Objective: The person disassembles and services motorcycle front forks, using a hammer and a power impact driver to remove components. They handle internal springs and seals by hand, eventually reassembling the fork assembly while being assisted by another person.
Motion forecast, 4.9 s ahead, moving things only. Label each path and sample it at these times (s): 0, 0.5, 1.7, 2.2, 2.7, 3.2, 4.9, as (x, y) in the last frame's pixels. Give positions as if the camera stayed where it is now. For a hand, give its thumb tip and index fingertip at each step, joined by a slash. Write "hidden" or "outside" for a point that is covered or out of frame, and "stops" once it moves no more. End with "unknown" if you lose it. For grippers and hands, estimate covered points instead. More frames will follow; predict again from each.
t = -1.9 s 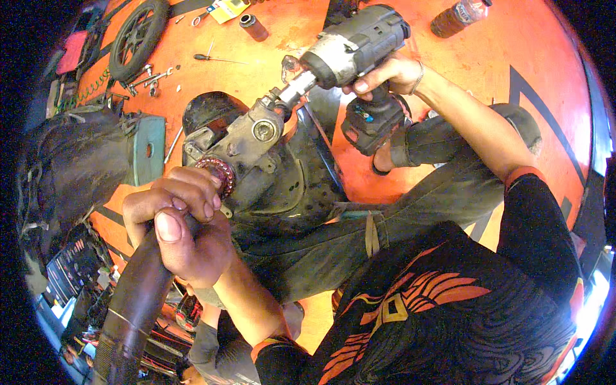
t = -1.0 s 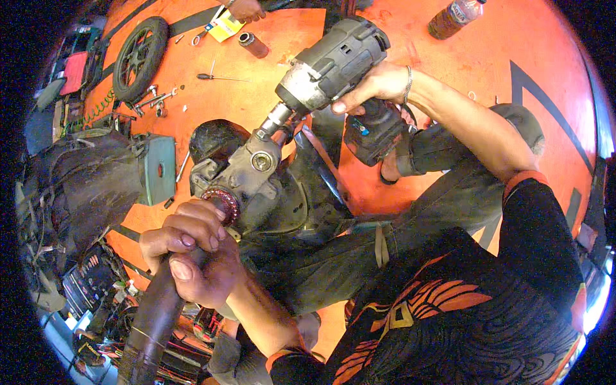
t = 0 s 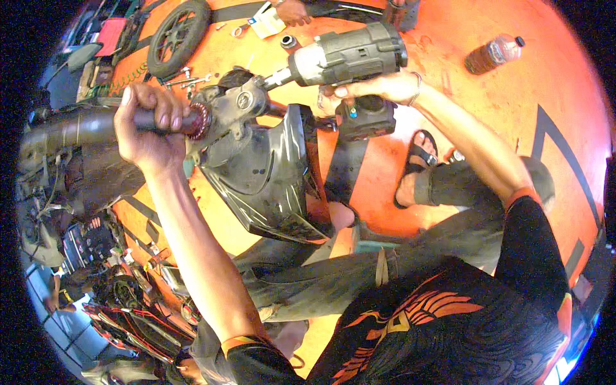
motorcycle front fork assembly with steering stem: (221, 117) (236, 54) (218, 115) (217, 122) (215, 127) (214, 128) (222, 127)
grey cordless impact driver: (348, 60) (374, 53) (350, 114) (349, 120) (347, 125) (345, 129) (403, 88)
chrome socket: (276, 79) (301, 40) (271, 104) (269, 107) (267, 110) (266, 111) (291, 120)
left hand: (124, 91)/(147, 104) outside/(183, 0) (115, 88)/(142, 96) (113, 100)/(142, 101) (115, 101)/(139, 107) (116, 106)/(137, 110) (126, 100)/(143, 108)
right hand: (339, 95)/(326, 86) (345, 74)/(333, 64) (335, 144)/(323, 128) (338, 149)/(327, 138) (340, 152)/(324, 138) (340, 151)/(325, 139) (366, 120)/(357, 104)

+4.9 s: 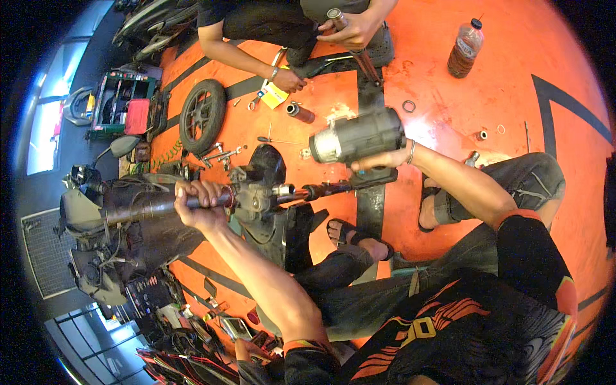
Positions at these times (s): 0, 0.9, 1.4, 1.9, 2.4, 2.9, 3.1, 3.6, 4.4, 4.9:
motorcycle front fork assembly with steering stem: (250, 199) (252, 183) (249, 195) (251, 184) (263, 192) (272, 197) (286, 202) (318, 201) (308, 226) (304, 224)
grey cordless impact driver: (359, 139) (464, 101) stops
chrome socket: (284, 191) (286, 176) (281, 191) (311, 161) (431, 137) (432, 140) (433, 141) stops
left hand: (177, 189)/(190, 193) (189, 165)/(197, 172) (190, 176)/(194, 186) (193, 162)/(195, 172) (189, 170)/(191, 174) (153, 160)/(170, 178) (160, 166)/(182, 185) (193, 207)/(210, 213) (173, 266)/(207, 275) (170, 266)/(204, 275)
right hand: (356, 168)/(346, 157) (463, 98)/(465, 92) (368, 129)/(368, 130) (308, 161)/(317, 152) (431, 133)/(435, 129) (413, 126)/(416, 124) (390, 116)/(393, 114) (362, 117)/(363, 118) (355, 157)/(344, 137) (350, 156)/(345, 145)

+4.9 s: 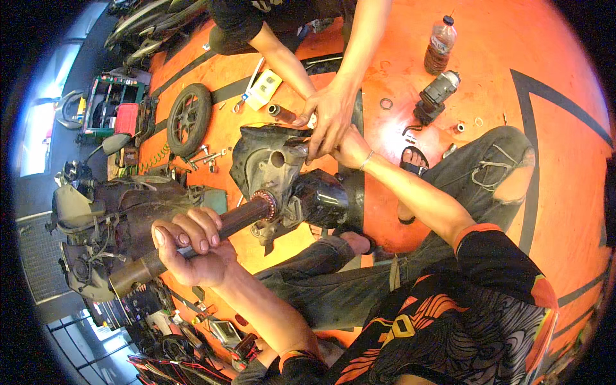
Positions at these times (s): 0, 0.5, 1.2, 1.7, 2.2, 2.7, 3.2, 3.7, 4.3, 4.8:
motorcycle front fork assembly with steering stem: (274, 197) (264, 199) (264, 193) (271, 189) (285, 176) (282, 178) (305, 151) (305, 138) (277, 168) (302, 142)
green-handled ball-peen hammer: hidden hidden hidden hidden hidden (486, 184) (505, 140) (525, 50) (352, 50) (371, 57)
left hand: (153, 233)/(183, 243) (146, 237)/(174, 248) (144, 237)/(171, 246) (144, 231)/(174, 241) (146, 216)/(181, 227) (143, 203)/(166, 214) (166, 170)/(206, 188) (221, 95)/(252, 131) (199, 131)/(231, 158) (240, 73)/(261, 117)
right hand: (326, 150)/(322, 140) (317, 156)/(314, 148) (314, 153)/(310, 145) (317, 144)/(319, 131) (345, 153)/(344, 149) (517, 148)/(519, 147) (475, 200)/(479, 195) (533, 98)/(528, 93) (395, 87)/(410, 73) (409, 85)/(423, 76)

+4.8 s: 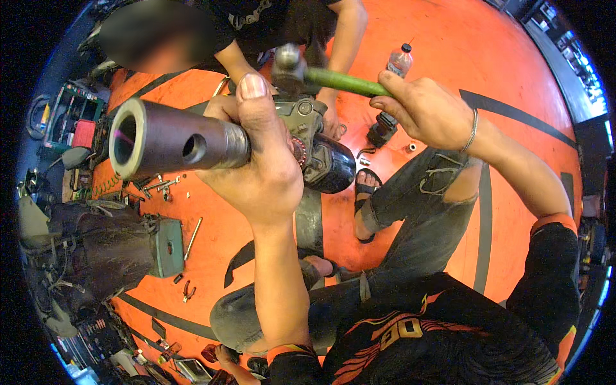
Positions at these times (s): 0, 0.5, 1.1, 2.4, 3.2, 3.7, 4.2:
motorcycle front fork assembly with steering stem: (300, 149) (313, 131) (329, 103) (317, 104) (317, 106) (311, 104) (308, 104)
green-handled ball-peen hammer: (342, 82) (344, 79) (376, 21) (353, 54) (355, 60) (348, 62) (356, 68)
left hand: (252, 76)/(258, 125) (263, 36)/(274, 80) (316, 1)/(309, 25) outside/(296, 22) outside/(305, 22) (295, 1)/(294, 23) (290, 4)/(294, 27)
right hand: (378, 106)/(389, 99) (372, 100)/(384, 92) (384, 39)/(392, 38) (380, 72)/(393, 74) (379, 74)/(391, 75) (373, 78)/(386, 78) (381, 87)/(391, 84)

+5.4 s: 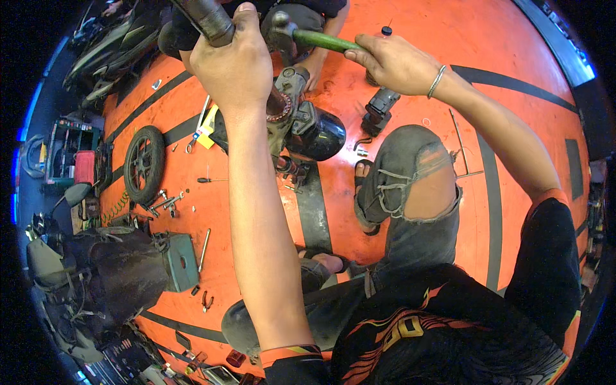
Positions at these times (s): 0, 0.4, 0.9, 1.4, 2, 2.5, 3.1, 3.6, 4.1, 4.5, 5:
motorcycle front fork assembly with steering stem: (284, 109) (288, 108) (286, 113) (293, 113) (291, 110) (299, 104) (284, 110) (230, 137) (275, 117) (255, 137) (226, 148)
green-handled ball-peen hammer: (324, 41) (324, 46) (322, 52) (342, 50) (369, 47) (428, 192) (430, 183) hidden hidden hidden hidden
left hand: (251, 5)/(250, 30) (251, 6)/(251, 29) (247, 10)/(205, 9) (259, 6)/(261, 30) (257, 6)/(242, 22) (242, 17)/(239, 48) (254, 24)/(250, 52) (70, 135)/(116, 44) (102, 146)/(164, 121) (57, 264)/(65, 203) (84, 266)/(91, 236)
right hand: (349, 55)/(367, 58) (349, 59)/(354, 54) (349, 65)/(356, 58) (366, 64)/(379, 64) (396, 71)/(400, 73) (433, 206)/(440, 206) (431, 195)/(442, 186) (271, 41)/outside outside outside/(198, 7) (157, 28)/(184, 47)

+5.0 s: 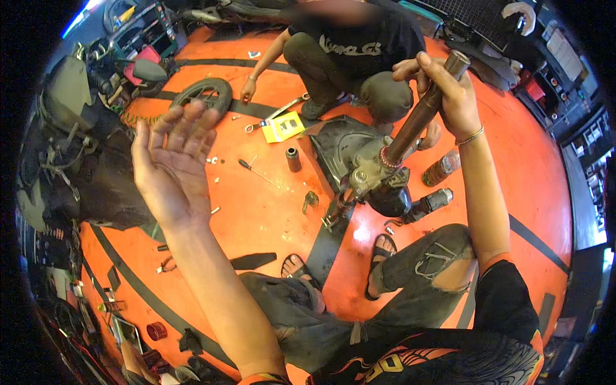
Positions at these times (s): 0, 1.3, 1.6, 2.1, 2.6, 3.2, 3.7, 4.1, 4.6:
motorcycle front fork assembly with steering stem: (380, 166) (397, 164) (394, 164) (397, 163) (396, 165) (394, 164) (401, 166) (398, 167) (393, 162)
left hand: (139, 125)/(177, 110) (290, 27)/(342, 2) (299, 30)/(346, 7) outside outside (376, 6)/outside outside outside outside
right hand: (423, 57)/(407, 78) (383, 130)/(403, 129) (383, 127)/(396, 127) (385, 126)/(397, 125) (389, 129)/(394, 117) (386, 127)/(394, 117) (385, 125)/(393, 117) (382, 125)/(387, 119) (380, 126)/(386, 119)

